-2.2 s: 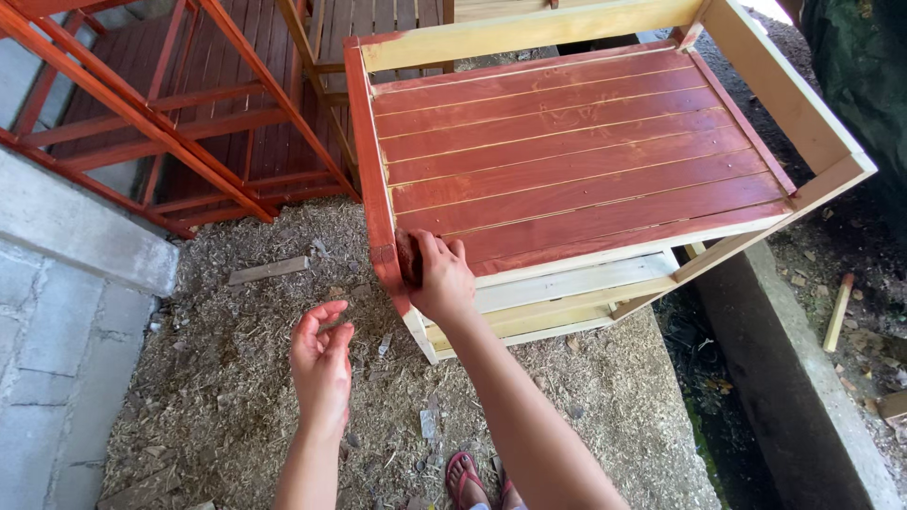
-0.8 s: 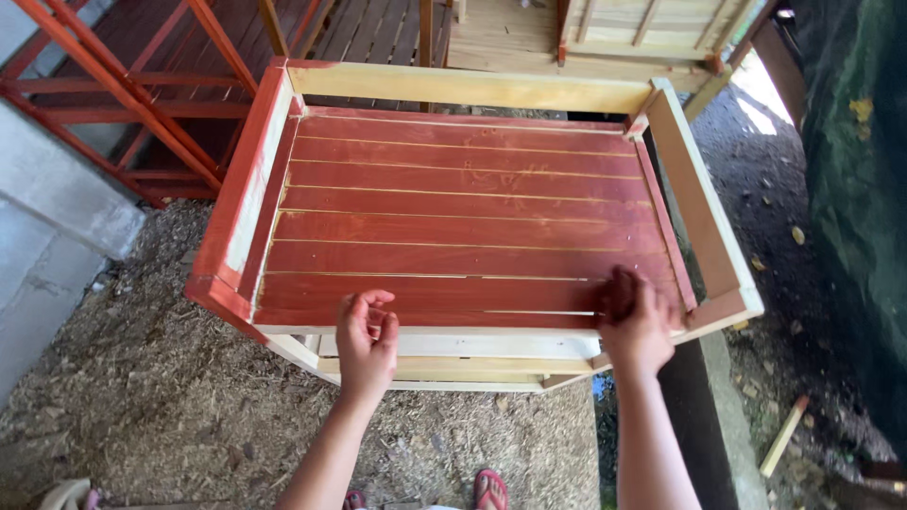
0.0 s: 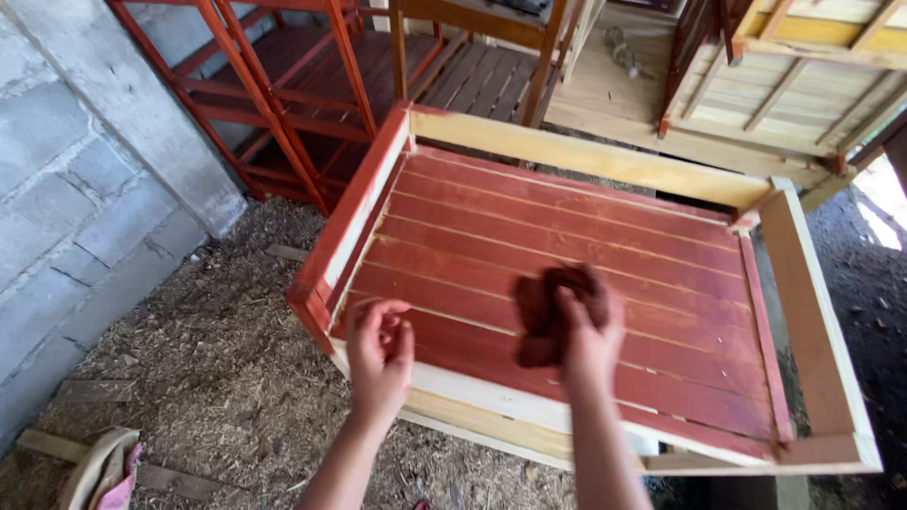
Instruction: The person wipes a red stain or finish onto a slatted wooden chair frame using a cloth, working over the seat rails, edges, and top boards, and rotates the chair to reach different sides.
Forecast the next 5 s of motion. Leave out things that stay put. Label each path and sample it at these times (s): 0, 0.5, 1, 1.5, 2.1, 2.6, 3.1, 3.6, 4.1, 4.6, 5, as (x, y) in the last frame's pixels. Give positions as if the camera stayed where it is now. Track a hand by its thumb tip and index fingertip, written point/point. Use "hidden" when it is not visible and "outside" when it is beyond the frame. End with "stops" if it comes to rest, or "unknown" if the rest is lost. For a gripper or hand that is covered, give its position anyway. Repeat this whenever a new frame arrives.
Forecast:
red-stained cloth: (550, 315) (334, 245) (383, 142) (333, 246) (312, 256) (396, 124) (391, 141) (393, 147) (398, 145) (366, 203) (393, 128)
left hand: (409, 323)/(410, 309) (259, 264)/(251, 252) (293, 224)/(289, 212) (257, 224)/(253, 210) (281, 200)/(278, 187) (346, 182)/(339, 174) (355, 167)/(345, 158) (344, 170)/(334, 162) (326, 183)/(316, 178) (334, 160)/(323, 152) (294, 196)/(281, 190)
right hand: (565, 296)/(586, 271) (330, 248)/(342, 227) (387, 123)/(397, 119) (337, 232)/(347, 223) (315, 259)/(328, 240) (404, 88)/(416, 91) (392, 117)/(398, 126) (399, 117)/(398, 128) (404, 112)/(402, 119) (367, 179)/(367, 186) (401, 100)/(404, 107)

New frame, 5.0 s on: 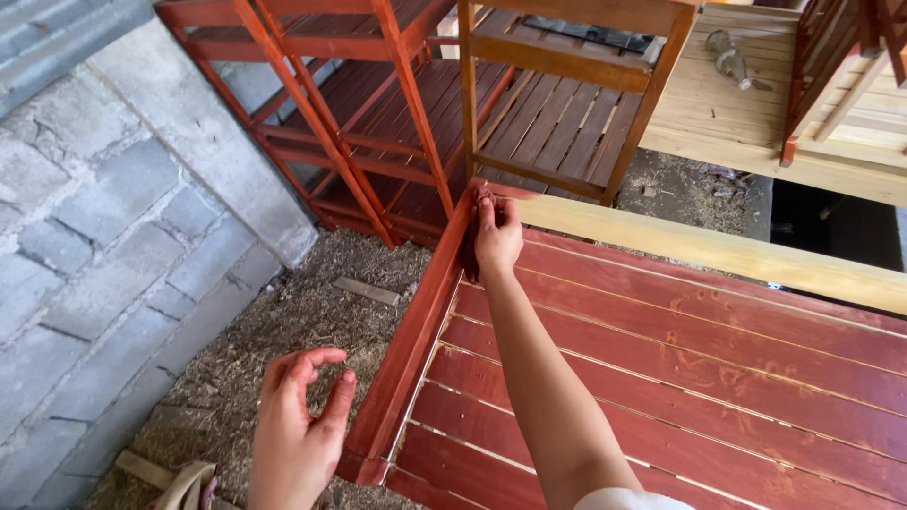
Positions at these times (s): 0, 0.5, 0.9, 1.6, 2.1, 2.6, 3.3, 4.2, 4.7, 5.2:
red-stained cloth: (475, 227) (396, 419) outside (432, 208) (291, 487) (421, 469) outside outside (446, 397) outside
left hand: (352, 374)/(338, 357) (298, 429)/(286, 405) (256, 453)/(248, 429) (242, 457)/(233, 433) outside outside outside outside outside outside/(510, 508)
right hand: (485, 195)/(488, 199) (387, 411)/(403, 405) outside/(365, 491) (414, 220)/(423, 198) outside/(265, 479) (408, 488)/(423, 447) outside outside (395, 434)/(396, 407) outside

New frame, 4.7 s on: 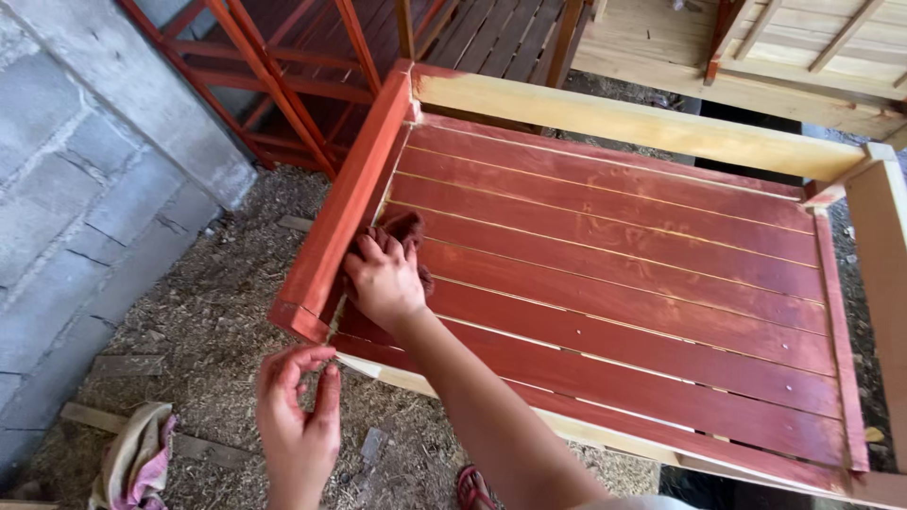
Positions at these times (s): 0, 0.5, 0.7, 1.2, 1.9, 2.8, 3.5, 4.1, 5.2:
red-stained cloth: (395, 249) (689, 322) (783, 336) (431, 210) (574, 255) (665, 253) (419, 141) (403, 182) (390, 214)
left hand: (334, 367)/(331, 355) (456, 321)/(453, 311) (473, 297)/(462, 276) (415, 291)/(391, 260) (426, 269)/(407, 236) (428, 267)/(412, 239) (405, 316)/(389, 283) (395, 314)/(379, 283) (318, 367)/(309, 351)
right hand: (349, 283)/(348, 260) (663, 332)/(670, 304) (743, 330)/(762, 310) (390, 243)/(390, 221) (542, 289)/(537, 264) (640, 284)/(635, 258) (392, 185)/(384, 163) (375, 213)/(370, 197) (367, 245)/(364, 224)

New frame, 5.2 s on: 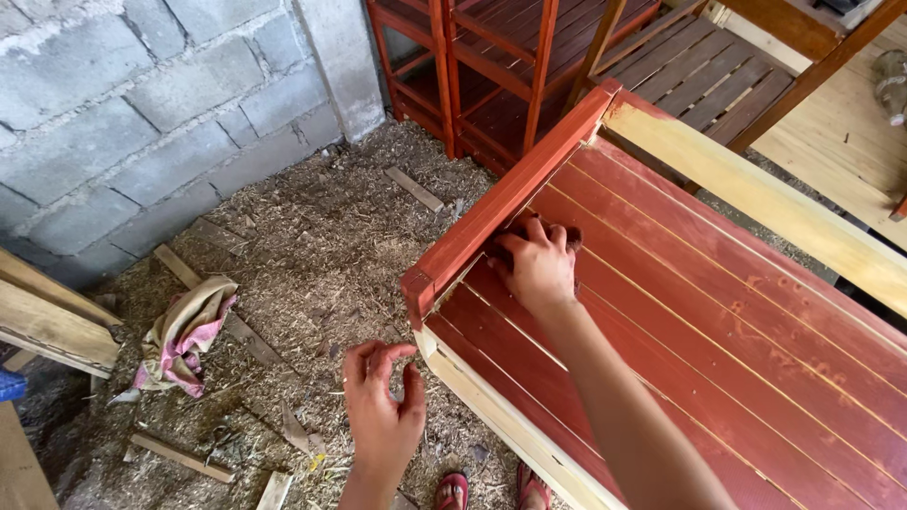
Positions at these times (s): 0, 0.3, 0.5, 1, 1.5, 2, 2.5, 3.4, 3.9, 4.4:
red-stained cloth: (530, 244) (531, 252) (474, 300) (477, 305) (484, 299) (487, 290) (491, 296) (526, 290) (657, 369) (558, 256)
left hand: (412, 369)/(411, 351) (392, 373)/(391, 355) (390, 370)/(389, 352) (391, 361)/(393, 344) (389, 360)/(389, 343) (396, 350)/(397, 334) (410, 346)/(413, 334) (443, 343)/(447, 329) (456, 344)/(462, 339) (472, 359)/(479, 349)
right hand: (494, 264)/(500, 242) (491, 254)/(501, 235) (443, 319)/(448, 299) (441, 328)/(444, 313) (453, 323)/(442, 314) (453, 317)/(451, 284) (463, 331)/(446, 308) (484, 321)/(482, 287) (624, 400)/(622, 376) (526, 289)/(523, 268)

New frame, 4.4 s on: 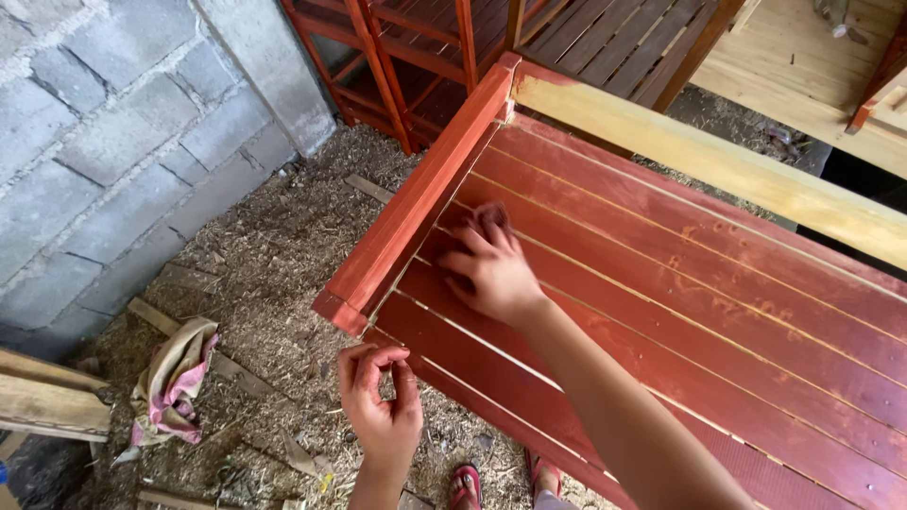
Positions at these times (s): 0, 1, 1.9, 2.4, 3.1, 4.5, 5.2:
red-stained cloth: (478, 244) (602, 224) (580, 171) (835, 279) (578, 164) (514, 140) (608, 193)
left hand: (402, 366)/(404, 356) (499, 274)/(495, 251) (508, 270)/(504, 245) (516, 263)/(513, 238) (513, 284)/(511, 258) (450, 311)/(450, 288) (495, 293)/(493, 269)
right hand: (452, 283)/(444, 263) (583, 259)/(577, 226) (562, 202)/(560, 168) (794, 278)/(867, 253) (552, 186)/(583, 140) (505, 193)/(498, 136) (618, 217)/(622, 177)

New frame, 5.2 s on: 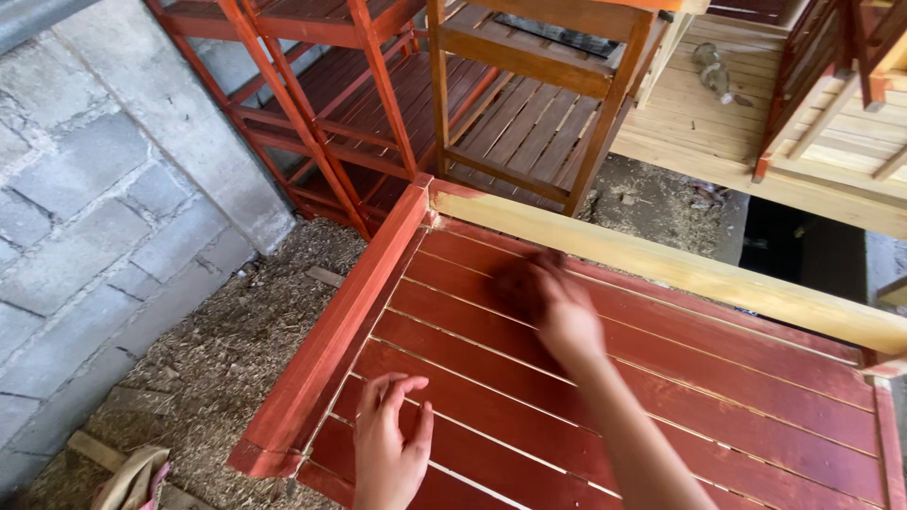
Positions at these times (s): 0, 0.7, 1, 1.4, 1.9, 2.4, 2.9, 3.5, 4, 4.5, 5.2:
red-stained cloth: (529, 283) (418, 255) (460, 290) (723, 437) (393, 309) outside (370, 396) outside (349, 499) outside outside
left hand: (425, 406)/(421, 382) (384, 434)/(384, 411) (402, 410)/(399, 387) (448, 374)/(443, 350) (328, 465)/(334, 447) (407, 420)/(406, 398) outside/(335, 500) outside/(442, 500) outside outside outside
right hand: (542, 304)/(538, 269) (414, 282)/(409, 244) (467, 314)/(456, 280) (718, 470)/(720, 421) (385, 341)/(378, 296) outside (359, 433)/(353, 387) outside outside/(336, 486) outside outside

